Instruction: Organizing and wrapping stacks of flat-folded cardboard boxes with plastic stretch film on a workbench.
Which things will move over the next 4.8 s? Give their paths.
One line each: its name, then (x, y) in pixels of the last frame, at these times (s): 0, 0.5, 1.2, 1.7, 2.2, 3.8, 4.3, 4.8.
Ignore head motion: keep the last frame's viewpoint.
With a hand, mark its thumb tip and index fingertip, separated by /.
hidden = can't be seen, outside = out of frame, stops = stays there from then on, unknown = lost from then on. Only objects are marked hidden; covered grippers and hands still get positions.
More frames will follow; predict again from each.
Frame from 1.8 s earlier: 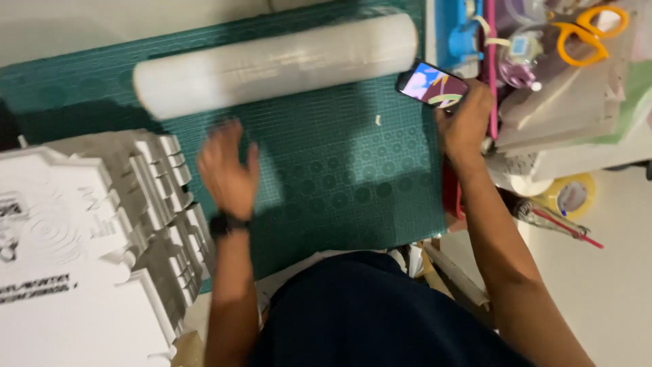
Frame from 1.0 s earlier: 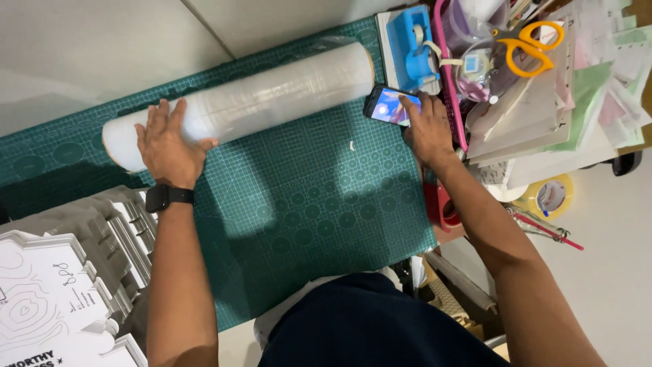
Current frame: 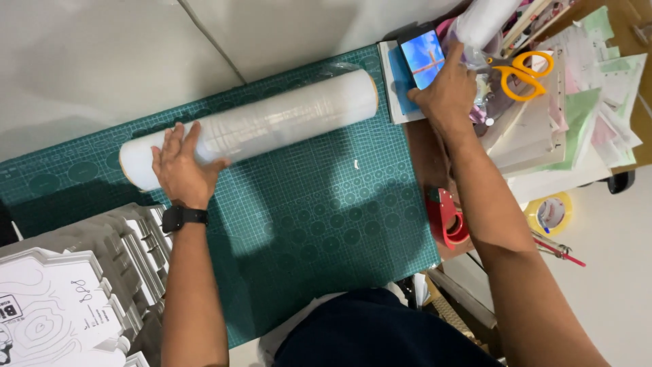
roll of clear stretch film: (250, 128) (252, 133) (270, 163) (285, 175) (287, 179) hidden hidden (263, 295)
left hand: (228, 162)/(197, 126) (229, 171)/(196, 137) (228, 191)/(185, 157) (244, 209)/(218, 187) (221, 213)/(228, 214) unknown
right hand: (413, 95)/(451, 51) (410, 95)/(436, 64) (363, 155)/(372, 119) (386, 157)/(388, 142) (390, 170)/(389, 167) unknown

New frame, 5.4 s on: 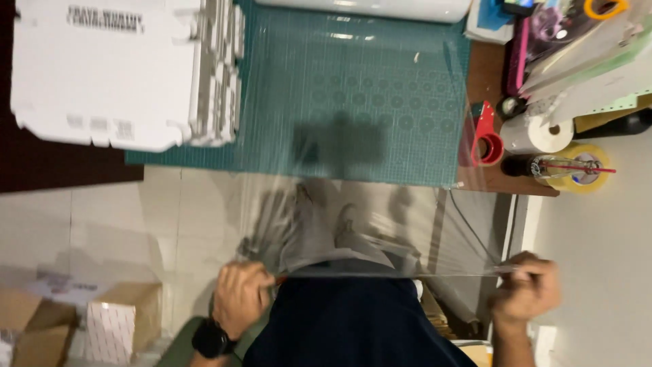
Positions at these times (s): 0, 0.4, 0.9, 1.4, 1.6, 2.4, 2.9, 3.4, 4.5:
roll of clear stretch film: (362, 6) (422, 49) (398, 60) (360, 61) (360, 76) (353, 111) (347, 140) (346, 141) (347, 65)
left hand: (256, 280)/(268, 280) (272, 291)/(274, 293) (280, 294)/(287, 288) (282, 222)/(274, 225) (259, 173)/(239, 176) (259, 194)/(261, 202) (262, 192)/(229, 188) (285, 163)/(269, 141) (318, 78)/(311, 55)
right hand: (522, 270)/(513, 274) (469, 280)/(464, 290) (423, 274)/(420, 262) (436, 204)/(427, 208) (428, 185)/(429, 185) (427, 201)/(429, 201) (430, 198)/(468, 186) (425, 161)/(454, 143) (407, 49)/(413, 42)

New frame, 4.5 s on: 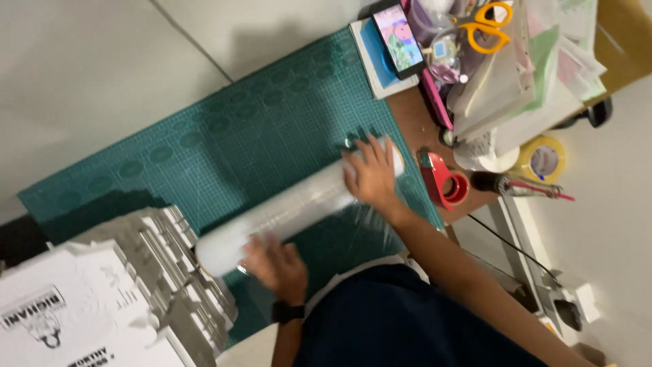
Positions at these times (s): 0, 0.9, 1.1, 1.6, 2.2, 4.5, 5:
roll of clear stretch film: (301, 207) (253, 71) (248, 76) (108, 164) stops
single flat white printed box: (71, 321) (71, 321) (71, 321) (71, 321) (71, 321) outside (236, 279)
left hand: (286, 246)/(268, 235) (257, 129)/(246, 104) (255, 123)/(243, 96) (270, 194)/(257, 173) outside outside unknown
right hand: (345, 168)/(344, 152) (296, 65)/(302, 55) (339, 137)/(343, 128) (384, 165)/(386, 153) (315, 195)/(312, 184) (239, 329)/(200, 356) (318, 230)/(293, 219)

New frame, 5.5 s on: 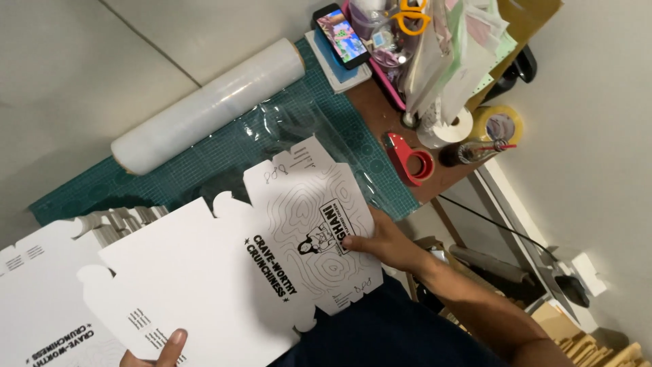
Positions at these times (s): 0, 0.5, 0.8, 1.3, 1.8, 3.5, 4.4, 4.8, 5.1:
single flat white printed box: (244, 273) (202, 295) (154, 308) outside outside (124, 204) (73, 215) stops
bundle of flat white printed boxes: (51, 311) (51, 311) (51, 311) (51, 311) (51, 311) (51, 311) (54, 240) outside (46, 293)
right hand: (343, 243)/(333, 216) (305, 236)/(294, 221) (257, 278)/(251, 244) (210, 268)/(207, 240) unknown

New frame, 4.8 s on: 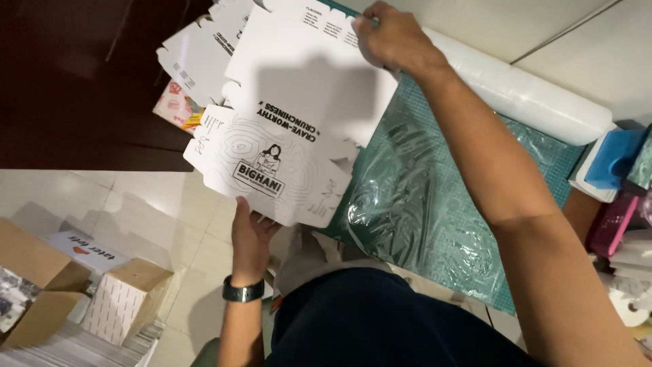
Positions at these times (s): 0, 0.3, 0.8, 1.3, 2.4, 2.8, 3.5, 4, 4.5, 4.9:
bundle of flat white printed boxes: (290, 117) (300, 157) (295, 174) (293, 177) (300, 176) (299, 175) (292, 179) (401, 228) (435, 202) (435, 193)
left hand: (239, 200)/(257, 186) (227, 202)/(222, 193) (202, 198)/(213, 190) (205, 186)/(172, 166) (189, 151)/(187, 129) (174, 159)/(175, 148) (218, 201)/(212, 204) (354, 225)/(345, 212) (410, 176)/(395, 175) (410, 169)/(394, 165)
right hand: (359, 23)/(367, 22) (389, 115)/(389, 124) (370, 130)/(362, 144) (353, 148)/(376, 148) (351, 148)/(365, 154) (354, 148)/(368, 154) (357, 165)/(377, 159) (491, 254)/(488, 239) (499, 219)/(500, 225) (500, 209)/(504, 216)

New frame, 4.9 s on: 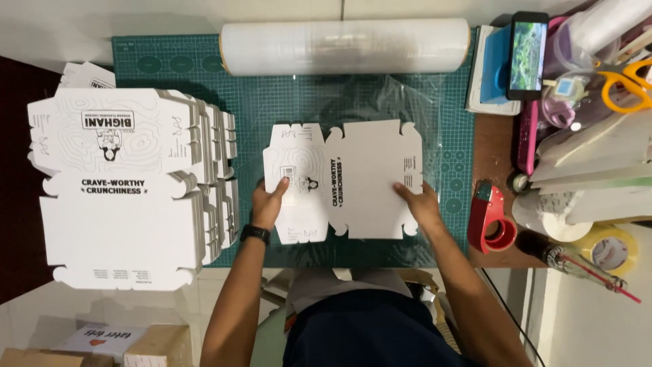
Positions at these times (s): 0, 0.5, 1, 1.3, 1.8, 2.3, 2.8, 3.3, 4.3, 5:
bundle of flat white printed boxes: (343, 181) (342, 170) (339, 170) (338, 169) (338, 167) (338, 173) stops
bundle of flat white printed boxes: (115, 189) (115, 189) (115, 189) (115, 189) (115, 189) (115, 189) (118, 198) (104, 204) (150, 227) (267, 245)
left hand: (289, 178)/(280, 178) (284, 165)/(273, 171) (281, 182)/(268, 180) (280, 181)/(267, 178) (276, 181)/(265, 183) (197, 307)/(205, 297) (102, 302)/(116, 277) (115, 299)/(127, 276) (54, 292)/(104, 273) (186, 272)/(188, 274)
right hand: (389, 184)/(408, 183) (390, 173)/(407, 170) (389, 170)/(414, 171) (425, 174)/(434, 173) (406, 180)/(416, 172) (268, 142)/(270, 130) (184, 110)/(185, 106) (150, 125)/(157, 141) (186, 154)/(218, 138) (332, 209)/(362, 206)

